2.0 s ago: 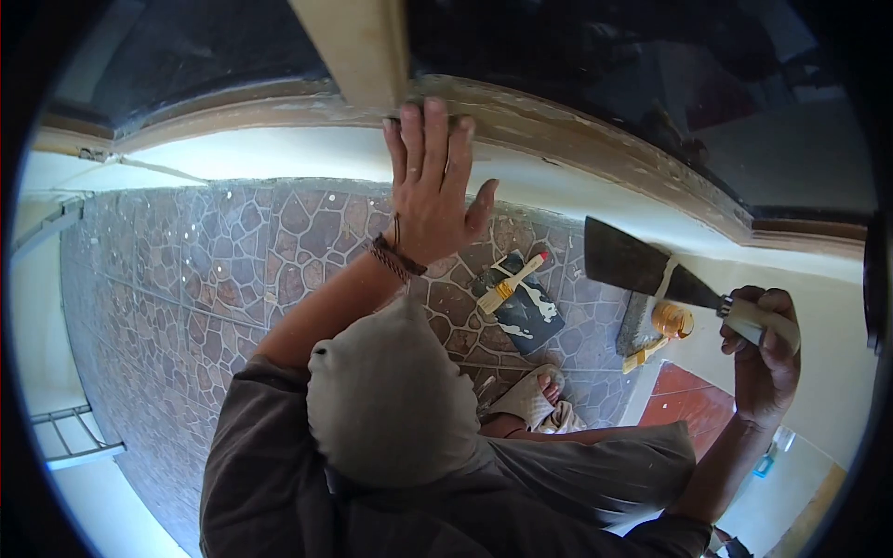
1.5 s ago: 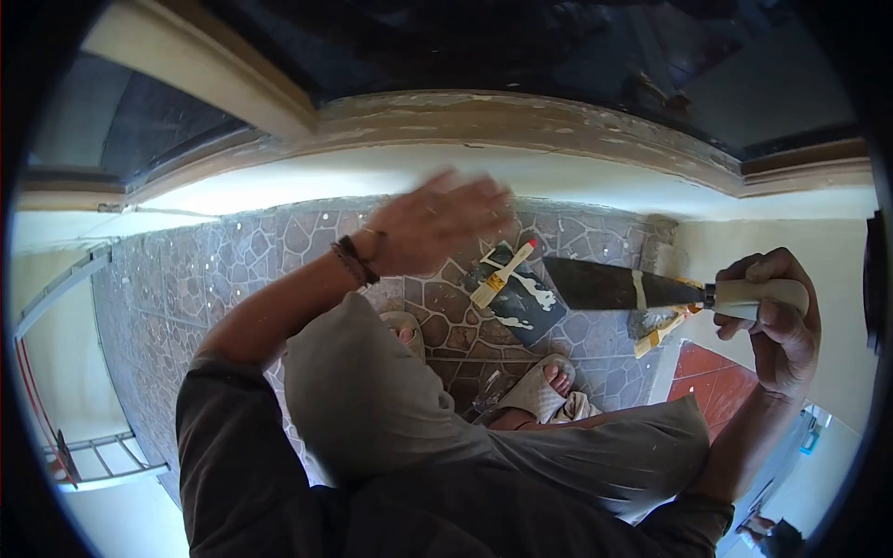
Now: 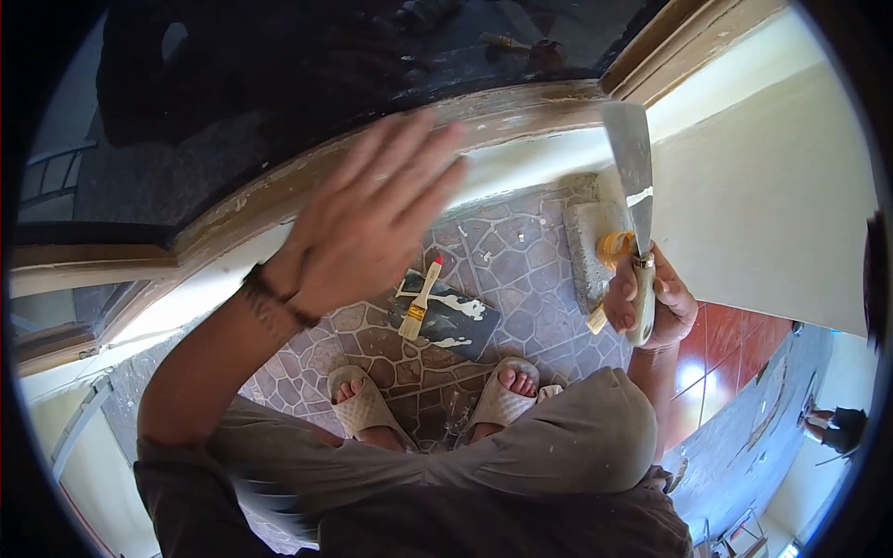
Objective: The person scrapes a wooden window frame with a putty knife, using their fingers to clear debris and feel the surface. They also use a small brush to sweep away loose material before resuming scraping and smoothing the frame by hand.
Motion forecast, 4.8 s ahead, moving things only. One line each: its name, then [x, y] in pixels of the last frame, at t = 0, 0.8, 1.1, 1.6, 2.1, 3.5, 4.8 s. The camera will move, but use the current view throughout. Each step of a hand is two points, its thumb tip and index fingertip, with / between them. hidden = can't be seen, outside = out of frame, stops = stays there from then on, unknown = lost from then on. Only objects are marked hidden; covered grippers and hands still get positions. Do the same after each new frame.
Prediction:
putty knife with pale handle: [639, 223] [621, 220] [601, 213] [499, 232] [451, 190] [475, 158] [502, 192]
left hand: [417, 200]/[448, 139] [501, 174]/[535, 136] [448, 245]/[466, 212] [464, 288]/[454, 226] [398, 252]/[418, 201] [423, 225]/[435, 179] [475, 257]/[465, 217]
right hand: [672, 278]/[630, 239] [615, 224]/[602, 222] [592, 215]/[585, 210] [505, 236]/[510, 177] [460, 192]/[505, 150] [456, 167]/[521, 129] [527, 187]/[549, 162]

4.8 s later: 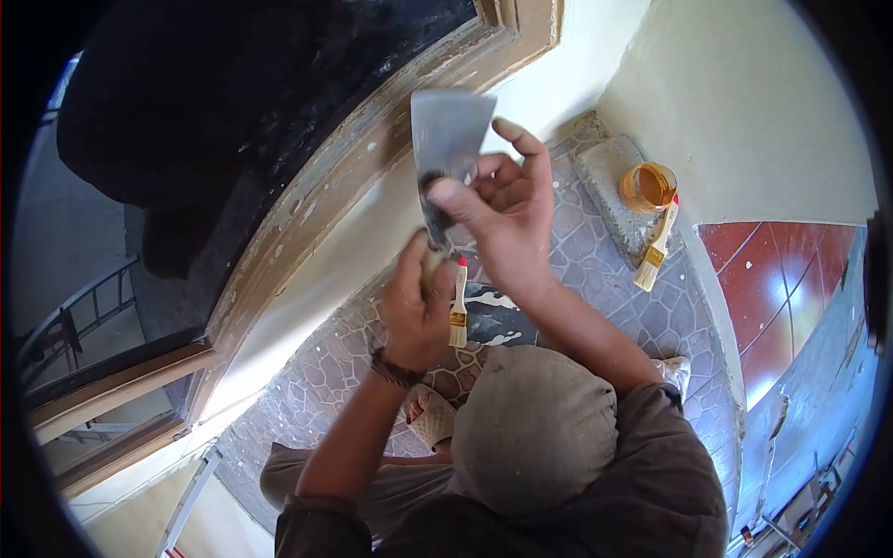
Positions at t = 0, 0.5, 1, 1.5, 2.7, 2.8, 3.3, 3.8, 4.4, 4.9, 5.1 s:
putty knife with pale handle: [441, 193] [486, 157] [493, 137] [485, 137] [510, 124] [515, 132] [543, 162] [569, 191] [639, 90] [579, 16] [576, 20]
left hand: [449, 268]/[428, 229] [485, 177]/[472, 161] [475, 130]/[486, 156] [470, 132]/[469, 155] [507, 123]/[499, 137] [498, 135]/[488, 141] [454, 251]/[469, 195] [408, 207]/[412, 170] [531, 230]/[513, 180] [602, 149]/[484, 72] [598, 153]/[476, 66]
right hand: [444, 183]/[476, 137] [485, 126]/[487, 128] [493, 112]/[496, 120] [486, 103]/[487, 120] [519, 84]/[515, 109] [521, 87]/[512, 113] [542, 131]/[543, 137] [578, 189]/[569, 129] [589, 98]/[561, 95] [521, 41]/[519, 44] [511, 51]/[510, 55]

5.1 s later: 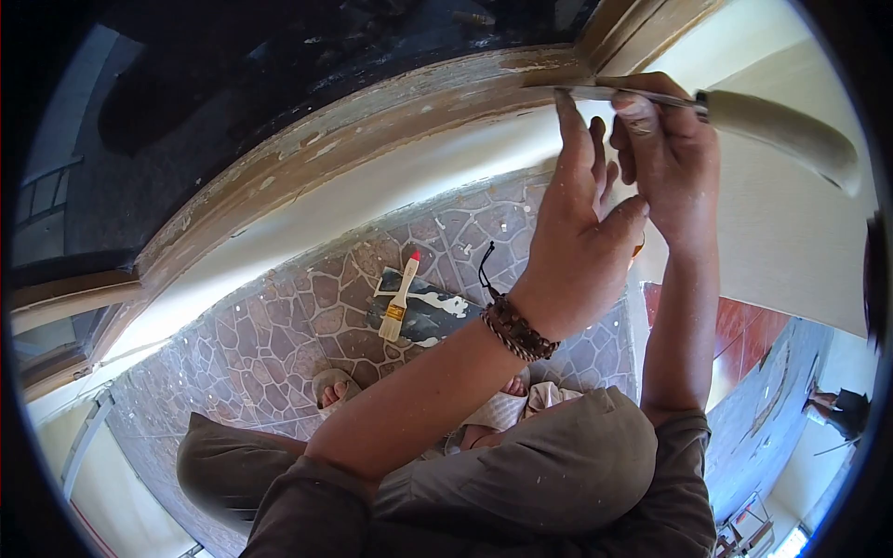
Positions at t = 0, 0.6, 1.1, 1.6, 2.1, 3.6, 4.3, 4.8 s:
putty knife with pale handle: [673, 100] [640, 101] [605, 90] [617, 95] [570, 74] [624, 144] [553, 118] [539, 120]
left hand: [643, 205]/[561, 86] [621, 219]/[545, 97] [585, 223]/[517, 96] [593, 238]/[502, 116] [585, 233]/[478, 111] [506, 223]/[449, 134] [551, 244]/[504, 139] [542, 231]/[489, 133]
right hand: [609, 93]/[596, 93] [587, 98]/[569, 104] [539, 96]/[529, 104] [566, 89]/[558, 106] [520, 76]/[521, 105] [613, 140]/[566, 134] [531, 116]/[506, 113] [520, 120]/[499, 112]

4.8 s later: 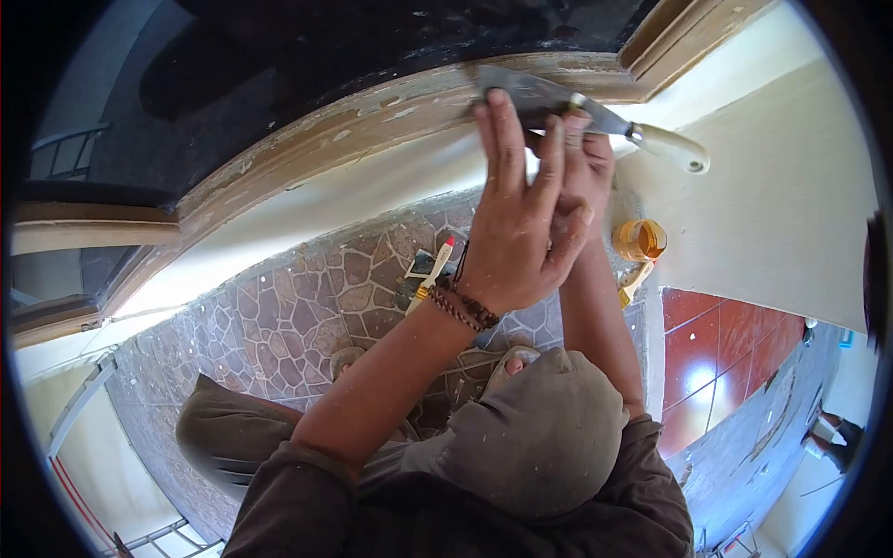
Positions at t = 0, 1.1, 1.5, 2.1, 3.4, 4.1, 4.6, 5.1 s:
putty knife with pale handle: [589, 113] [609, 106] [581, 114] [526, 120] [505, 99] [530, 80] [539, 79] [545, 76]
left hand: [587, 206]/[551, 116] [501, 222]/[485, 149] [510, 213]/[502, 146] [446, 213]/[453, 159] [360, 176]/[330, 119] unknown
right hand: [572, 113]/[553, 105] [589, 103]/[566, 88] [564, 111]/[544, 92] [511, 117]/[501, 104] [464, 88]/[467, 95] [477, 77]/[489, 71] [491, 70]/[489, 70] [490, 61]/[488, 64]

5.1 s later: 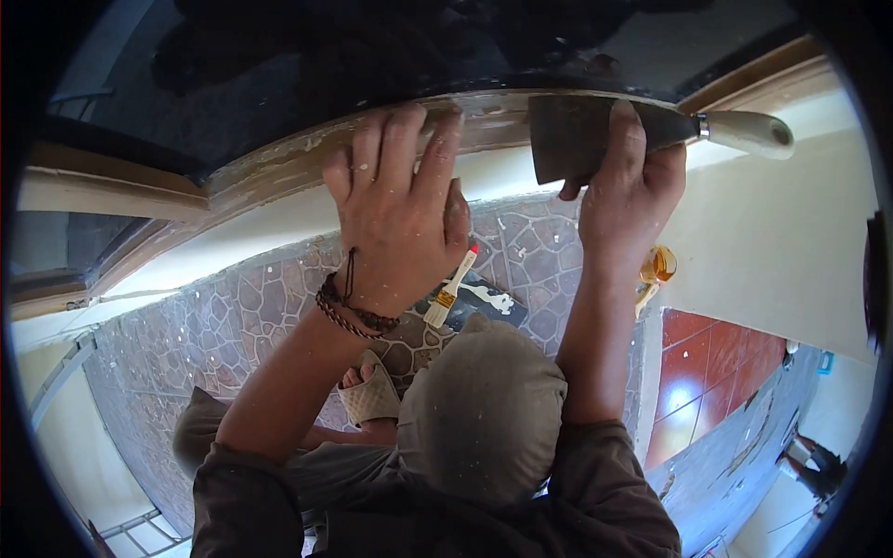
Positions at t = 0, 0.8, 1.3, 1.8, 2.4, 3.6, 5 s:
putty knife with pale handle: [649, 128] [682, 189] [670, 172] [668, 159] [653, 181] [730, 202] [610, 171]
left hand: [444, 186]/[453, 114] [480, 203]/[512, 143] [459, 210]/[484, 150] [493, 218]/[520, 161] [483, 221]/[505, 159] [541, 221]/[576, 167] [323, 259]/[349, 196]
right hand: [609, 103]/[597, 101] [685, 185]/[670, 167] [659, 169]/[649, 149] [647, 148]/[640, 134] [640, 163]/[631, 150] [731, 184]/[723, 169] [557, 145]/[577, 129]

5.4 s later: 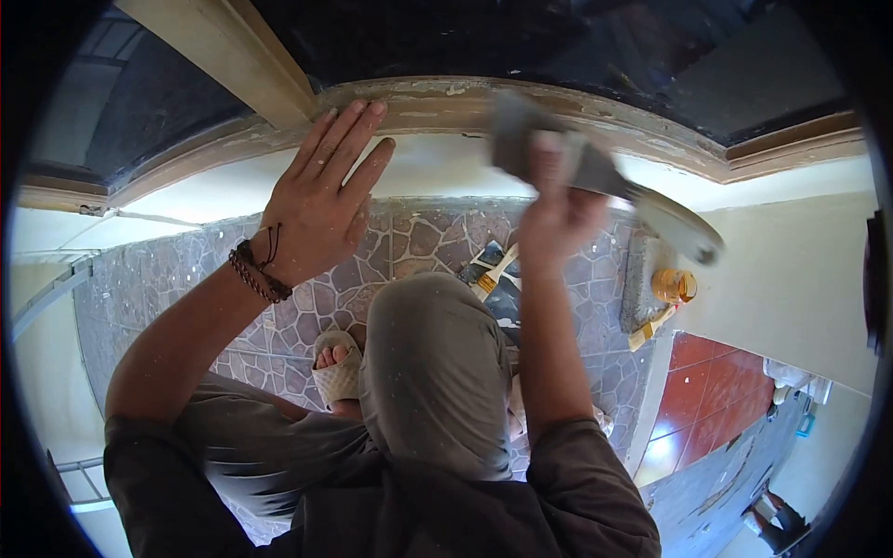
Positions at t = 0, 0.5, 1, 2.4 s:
putty knife with pale handle: [597, 170] [628, 178] [675, 167] [520, 139]
left hand: [354, 195]/[388, 142] [362, 195]/[380, 144] [424, 180]/[454, 132] [353, 206]/[365, 179]
right hand: [548, 146]/[573, 135] [591, 152]/[617, 143] [641, 139]/[654, 142] [468, 144]/[478, 117]

